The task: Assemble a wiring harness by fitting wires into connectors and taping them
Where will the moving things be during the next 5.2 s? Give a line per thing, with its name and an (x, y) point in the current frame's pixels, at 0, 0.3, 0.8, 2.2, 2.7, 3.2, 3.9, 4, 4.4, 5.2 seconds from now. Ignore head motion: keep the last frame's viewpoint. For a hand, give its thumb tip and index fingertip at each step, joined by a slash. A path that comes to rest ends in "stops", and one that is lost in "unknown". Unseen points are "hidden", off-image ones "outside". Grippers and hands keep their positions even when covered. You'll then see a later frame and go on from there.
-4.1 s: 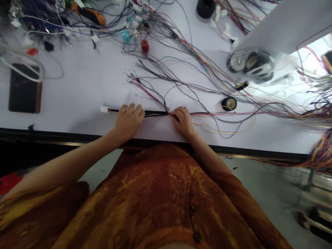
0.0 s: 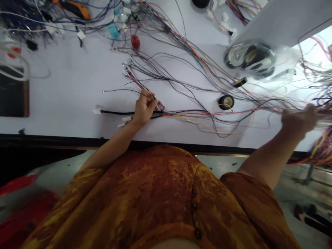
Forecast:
left hand: (159, 100)/(153, 98) (159, 99)/(153, 100) (167, 112)/(169, 112) (149, 94)/(154, 99) (154, 102)/(153, 106) (158, 109)/(158, 107) (156, 103)/(151, 104) (155, 104)/(151, 103) (154, 107)/(155, 105) (156, 108)/(156, 107)
right hand: (279, 96)/(295, 93) (184, 114)/(183, 113) (172, 107)/(169, 109) unknown

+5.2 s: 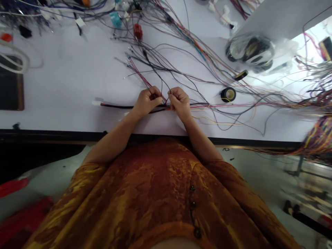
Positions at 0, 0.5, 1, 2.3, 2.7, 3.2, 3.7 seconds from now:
black-taped wiring harness with white connectors: (166, 107) (165, 107) (167, 106) (159, 111) (158, 113) stops
small, nearly used-up tape roll: (241, 75) (241, 75) (241, 75) (241, 75) (241, 75) (227, 40) (223, 26)
left hand: (162, 100)/(161, 99) (159, 101)/(164, 88) (152, 102)/(147, 106) (153, 112)/(155, 109) (152, 112)/(154, 110) stops
right hand: (169, 94)/(169, 95) (171, 94)/(166, 104) (183, 88)/(175, 98) (194, 99)/(194, 97) (239, 91)/(236, 90) (222, 43)/(228, 32) (207, 64)/(204, 66)

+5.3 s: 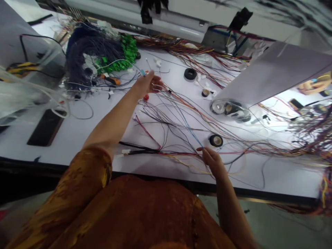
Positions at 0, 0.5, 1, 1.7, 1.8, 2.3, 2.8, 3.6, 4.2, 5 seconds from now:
black electrical tape roll: (216, 141) (216, 141) (216, 141) (216, 141) (216, 141) (216, 141) (216, 141) (216, 141) (216, 141) (216, 134)
blue wire with light-blue connector: (179, 113) (151, 133) (167, 156) (167, 171) (167, 172) (164, 173) (162, 168) (166, 171) (168, 168) (150, 156)
left hand: (156, 71)/(159, 79) (108, 102)/(105, 127) (107, 159)/(108, 161) (136, 150)/(138, 149) (137, 148)/(138, 146) (127, 142)/(129, 145) (114, 149)/(120, 149) (121, 152)/(124, 153) (118, 153)/(121, 150) unknown
right hand: (204, 148)/(200, 150) (217, 140)/(218, 147) (223, 148)/(225, 152) (165, 135)/(169, 138) (164, 132)/(168, 137) (127, 130)/(129, 135) (123, 150)/(127, 153) (128, 151)/(131, 155) (123, 152)/(126, 155) (216, 133)/(219, 129)

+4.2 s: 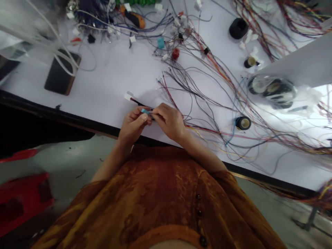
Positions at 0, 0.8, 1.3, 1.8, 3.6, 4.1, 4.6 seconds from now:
black electrical tape roll: (243, 123) (252, 115) (149, 89) (142, 96) hidden (163, 113) (174, 105)
blue wire with light-blue connector: (200, 138) (181, 125) (168, 115) (179, 125) (190, 125) (191, 126) (196, 127)
right hand: (151, 114)/(153, 118) (252, 114)/(258, 110) (147, 82)/(148, 78) (139, 110)/(142, 101) unknown

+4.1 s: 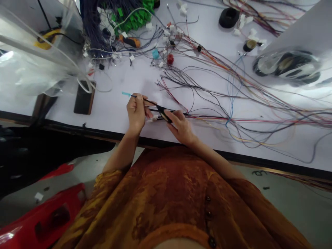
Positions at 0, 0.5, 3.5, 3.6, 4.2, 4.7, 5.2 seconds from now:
black electrical tape roll: (165, 115) (175, 105) (190, 134) stops
blue wire with light-blue connector: (195, 121) (201, 122) (225, 115) stops
orange-red wires with black connector: (199, 48) (199, 48) hidden (253, 26) outside (283, 23) (242, 50)
left hand: (138, 93)/(146, 100) (164, 107)/(162, 109) (199, 69)/(205, 57) (200, 67)/(206, 53) (209, 54)/(205, 46) (245, 55)/(241, 56) (243, 58)/(241, 61)
right hand: (167, 117)/(166, 106) (174, 103)/(176, 95) unknown

